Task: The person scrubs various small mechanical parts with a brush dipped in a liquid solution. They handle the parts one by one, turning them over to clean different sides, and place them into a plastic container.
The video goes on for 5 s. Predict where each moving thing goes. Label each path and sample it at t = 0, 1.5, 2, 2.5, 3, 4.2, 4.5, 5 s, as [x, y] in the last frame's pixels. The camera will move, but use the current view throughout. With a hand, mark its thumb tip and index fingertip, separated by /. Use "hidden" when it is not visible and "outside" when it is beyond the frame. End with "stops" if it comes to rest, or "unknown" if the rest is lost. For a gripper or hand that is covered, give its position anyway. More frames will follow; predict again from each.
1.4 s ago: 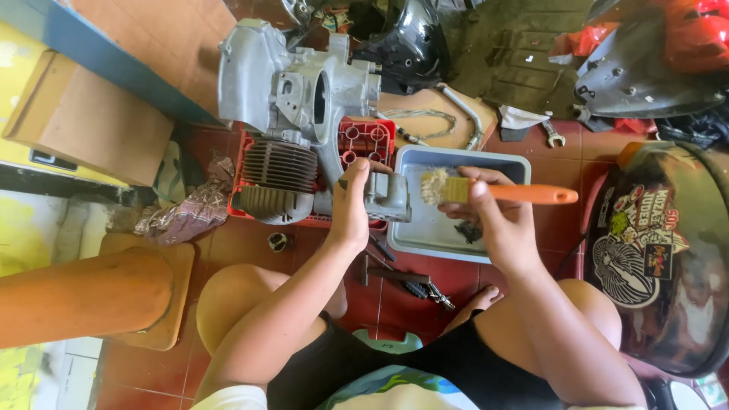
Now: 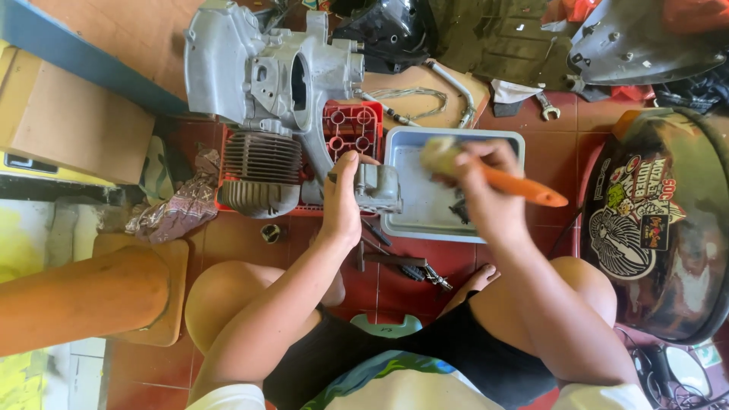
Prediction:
orange-handled paintbrush: [492, 178] [469, 202] [460, 221] [489, 182] [429, 216] [491, 185] [479, 192] [503, 182]
grey metal carburetor body: [376, 187] [383, 191] [381, 197] [393, 219] [394, 211] [407, 172] [408, 171] [398, 176]
left hand: [356, 154]/[379, 164] [366, 156]/[382, 169] [400, 184]/[389, 185] [417, 247]/[400, 200] [424, 229]/[409, 181] [414, 199]/[398, 150] [410, 206]/[399, 153] [405, 211]/[390, 154]
right hand: [459, 155]/[464, 151] [435, 184]/[436, 190] [418, 205]/[416, 208] [468, 172]/[448, 193] [436, 197]/[409, 185] [461, 163]/[459, 182] [444, 173]/[446, 186] [490, 162]/[473, 183]

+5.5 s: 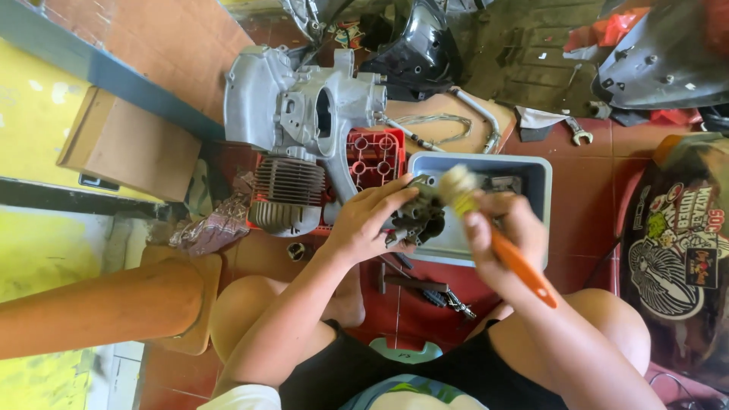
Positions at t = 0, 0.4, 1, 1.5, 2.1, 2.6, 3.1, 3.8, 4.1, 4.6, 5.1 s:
orange-handled paintbrush: [498, 239] [504, 231] [526, 209] [502, 229] [498, 235] [490, 229] [518, 232] [422, 212] [420, 205] [413, 203] [425, 219]
grey metal carburetor body: [417, 214] [409, 213] [386, 177] [368, 161] [375, 165] [368, 157] stops
left hand: [422, 234]/[416, 190] [417, 248]/[405, 191] [395, 200]/[380, 160] [355, 177]/[371, 150] [369, 179]/[381, 142] [407, 202]/[404, 170] [387, 265]/[401, 231] [413, 214]/[422, 208] [410, 204]/[420, 202] [403, 204]/[415, 197] [410, 220]/[426, 217]
right hand: [474, 215]/[479, 202] [490, 204]/[480, 195] [503, 179]/[491, 178] [476, 210]/[475, 202] [480, 219]/[485, 216] [463, 216]/[466, 208] [494, 225]/[498, 212] [429, 231]/[439, 189] [490, 263]/[507, 248] [481, 250]/[501, 231] [478, 244]/[502, 237]

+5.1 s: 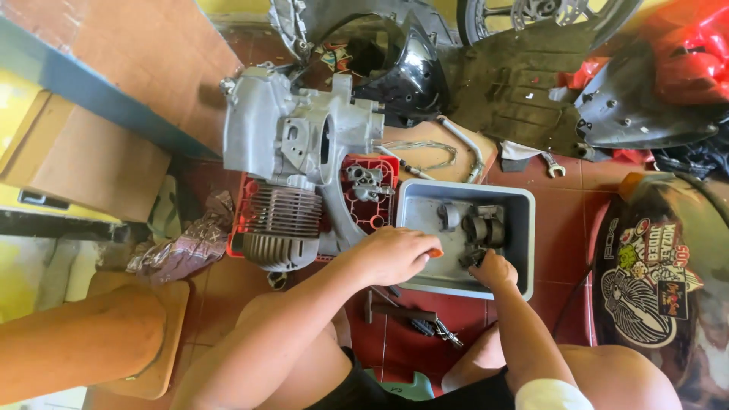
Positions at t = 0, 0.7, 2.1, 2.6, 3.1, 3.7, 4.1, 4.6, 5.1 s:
orange-handled paintbrush: [434, 253] [460, 281] [445, 273] stops
grey metal carburetor body: [368, 183] [368, 183] [368, 183] [367, 188] [412, 164] [381, 193] [423, 206] [414, 197] [376, 166]
metal carburetor float bowl: [472, 259] [499, 224] [655, 205] [594, 207] [551, 200] [510, 212] [540, 235] [536, 215] [542, 237]
left hand: [425, 257]/[438, 252] [438, 275]/[452, 283] [477, 243]/[467, 249] [370, 209]/[372, 167] [406, 165]/[412, 132] [364, 177]/[378, 179] [451, 236]/[416, 181] [437, 225]/[408, 172] [392, 188]/[366, 154]
right hand: [467, 270]/[489, 262] [501, 231]/[516, 190] [639, 207]/[590, 169] [575, 208]/[550, 172] [546, 197]/[524, 169] [519, 216]/[498, 192] [552, 229]/[497, 196] [497, 224]/[531, 175] [488, 249]/[522, 196]

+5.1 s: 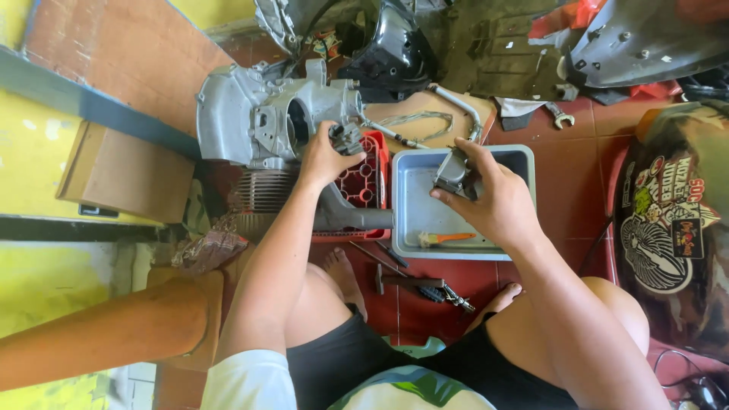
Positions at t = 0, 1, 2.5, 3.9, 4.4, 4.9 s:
grey metal carburetor body: [346, 139] [354, 157] [353, 159] [357, 161] [346, 152] [346, 152]
metal carburetor float bowl: [457, 173] [444, 171] [469, 164] [461, 171] [448, 182] [426, 184]
left hand: [363, 158]/[337, 129] [349, 180]/[351, 150] [346, 177]/[355, 143] [351, 177]/[349, 144] [407, 212]/[415, 143] [397, 200]/[407, 155]
right hand: [434, 197]/[458, 141] [429, 195]/[444, 140] [449, 187]/[473, 130] [445, 194]/[464, 151] [442, 211]/[453, 156] [436, 220]/[449, 187]

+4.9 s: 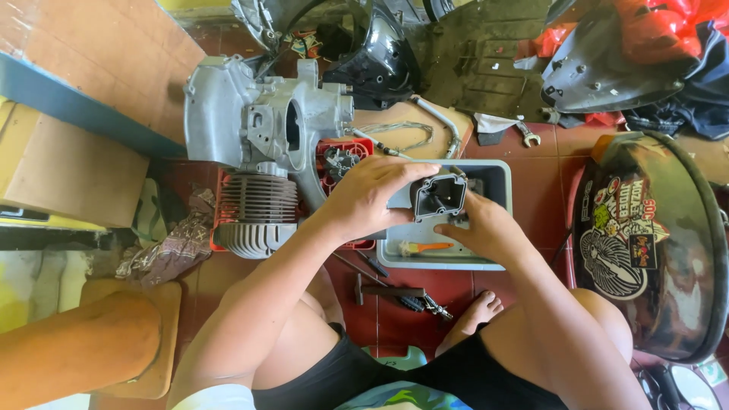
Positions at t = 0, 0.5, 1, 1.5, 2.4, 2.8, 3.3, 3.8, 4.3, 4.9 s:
orange-handled paintbrush: [425, 247] [423, 249] [426, 248] [426, 251] [428, 235] [432, 245] [475, 189] [557, 232] [524, 157] [484, 217]
metal carburetor float bowl: [439, 196] [419, 191] [416, 168] [408, 164] [430, 196] [427, 219] [421, 245] [440, 195] [411, 161] [408, 177]
left hand: [415, 212]/[437, 168] [407, 214]/[405, 164] [405, 196]/[403, 136] [398, 189]/[395, 137] [431, 220]/[420, 182] [431, 241]/[410, 204] [431, 263]/[391, 235] [444, 215]/[420, 187] [419, 189]/[399, 152] [416, 194]/[405, 167]
right hand: [439, 231]/[452, 198] [441, 251]/[443, 238] [448, 250]/[450, 246] [432, 255]/[442, 251] [434, 239]/[444, 239] [437, 245]/[445, 242] [472, 190]/[478, 173] [573, 223]/[577, 215] [566, 159]/[537, 149] [494, 213]/[469, 205]

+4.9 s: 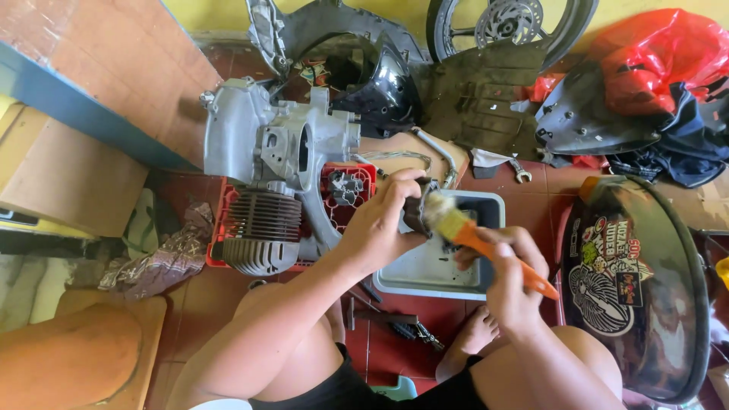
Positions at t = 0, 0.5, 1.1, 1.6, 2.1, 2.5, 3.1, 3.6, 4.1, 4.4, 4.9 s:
orange-handled paintbrush: [490, 248] [487, 263] [486, 269] [523, 252] [490, 286] [482, 294] [497, 263] [475, 269] [468, 255] [469, 258] [475, 259]
metal carburetor float bowl: [419, 206] [421, 232] [426, 232] [420, 230] [417, 243] [411, 254] [422, 260] [398, 223] [396, 222] [403, 226] [405, 231]
left hand: [424, 223]/[418, 196] [422, 247]/[430, 230] [425, 247]/[429, 238] [412, 253]/[420, 203] [419, 266]/[434, 227] [416, 244]/[431, 256] [420, 277]/[439, 239] [399, 242]/[406, 203] [396, 236]/[404, 204] [405, 239]/[411, 207] [402, 246]/[413, 208]
right hand: [499, 245]/[475, 236] [487, 242]/[460, 251] [472, 253]/[462, 265] [540, 239]/[517, 247] [490, 292]/[481, 282] [475, 309]/[467, 290] [490, 258]/[475, 263] [467, 261]/[461, 259] [458, 251]/[459, 249] [457, 248]/[463, 256] [465, 244]/[459, 259]

